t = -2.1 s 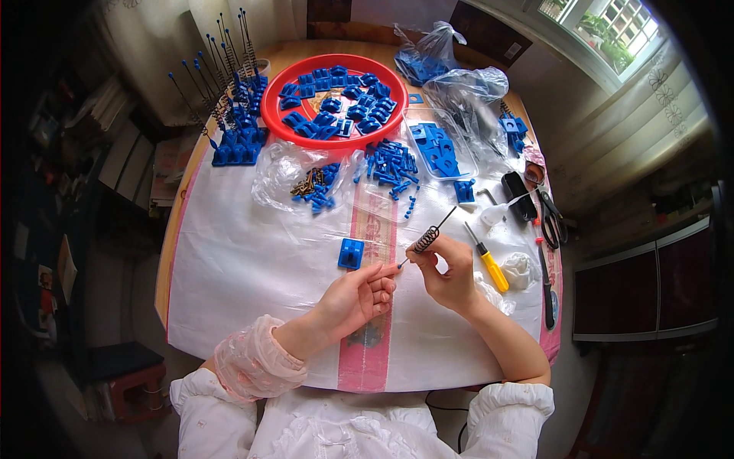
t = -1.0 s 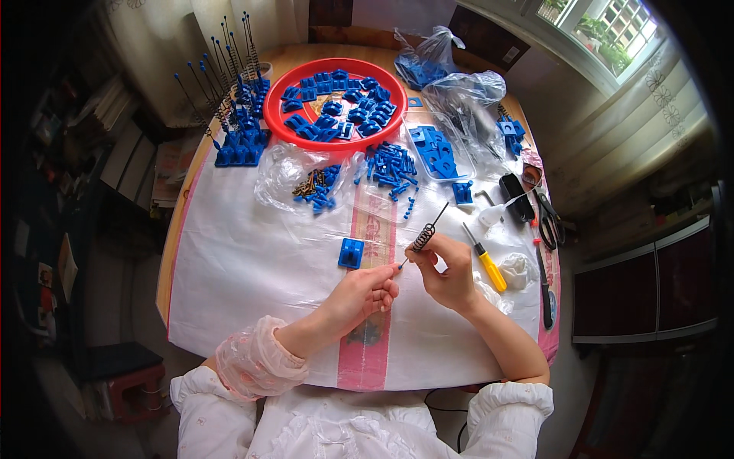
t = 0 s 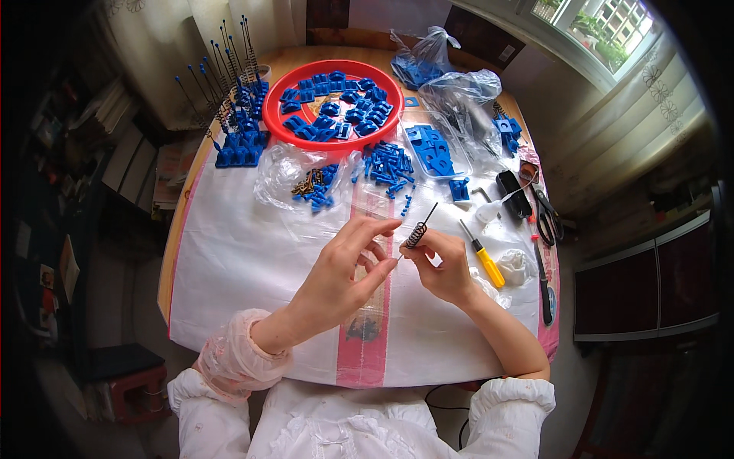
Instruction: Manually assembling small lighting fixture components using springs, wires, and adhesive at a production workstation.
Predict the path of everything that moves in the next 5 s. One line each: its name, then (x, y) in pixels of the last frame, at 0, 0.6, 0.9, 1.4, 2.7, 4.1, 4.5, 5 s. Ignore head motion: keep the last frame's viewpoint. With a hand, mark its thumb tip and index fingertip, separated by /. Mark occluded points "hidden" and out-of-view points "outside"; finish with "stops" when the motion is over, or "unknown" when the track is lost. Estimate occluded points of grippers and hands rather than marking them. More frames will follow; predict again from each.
crumpled white tissue: (491, 293) (491, 293) (491, 293) (491, 293) (452, 284) (424, 284) stops
left hand: (391, 263)/(402, 225) (418, 237)/(426, 221) stops
right hand: (407, 251)/(408, 245) (405, 250)/(409, 244) (407, 250)/(408, 242) (408, 253)/(406, 240) (444, 279)/(450, 271) (404, 270)/(410, 268) stops

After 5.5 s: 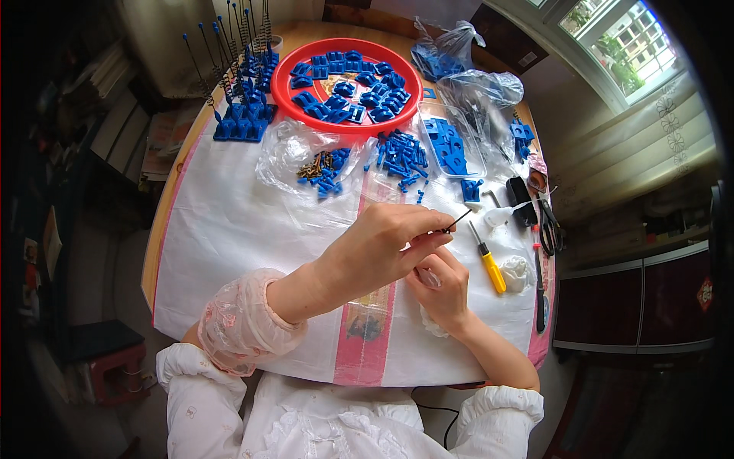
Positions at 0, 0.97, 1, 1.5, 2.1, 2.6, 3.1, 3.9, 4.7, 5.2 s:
crumpled white tissue: (430, 282) (452, 280) (451, 281) (449, 280) (442, 277) (434, 274) (431, 265) (426, 276) (425, 279) (423, 281)
right hand: (411, 265)/(418, 264) (453, 246)/(452, 237) (453, 246)/(451, 237) (437, 258)/(444, 246) (425, 268)/(423, 263) (427, 269)/(427, 262) (431, 269)/(434, 261) (415, 270)/(417, 261) (412, 272)/(415, 264) (408, 274)/(412, 265)

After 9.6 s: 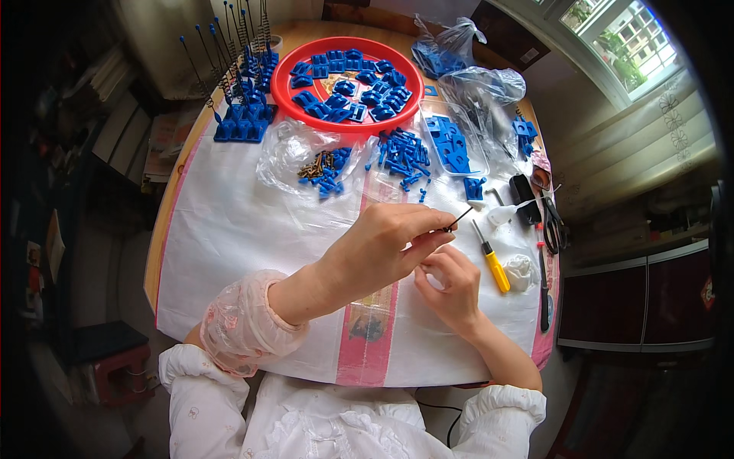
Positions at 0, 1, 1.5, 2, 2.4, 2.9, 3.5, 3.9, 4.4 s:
right hand: (423, 266)/(427, 262) (439, 252)/(433, 243) (433, 255)/(425, 253) (428, 267)/(428, 261) (425, 274)/(429, 266) (427, 270)/(431, 262) (426, 267)/(431, 258) (422, 269)/(426, 259) (417, 270)/(421, 259)

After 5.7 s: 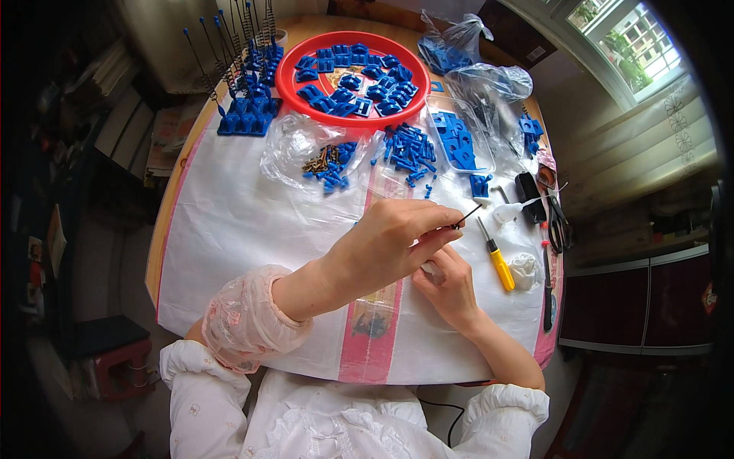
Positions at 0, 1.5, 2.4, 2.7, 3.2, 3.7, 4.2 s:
crumpled white tissue: hidden (437, 271) (434, 274) (434, 274) (456, 267) (492, 277) (495, 281)

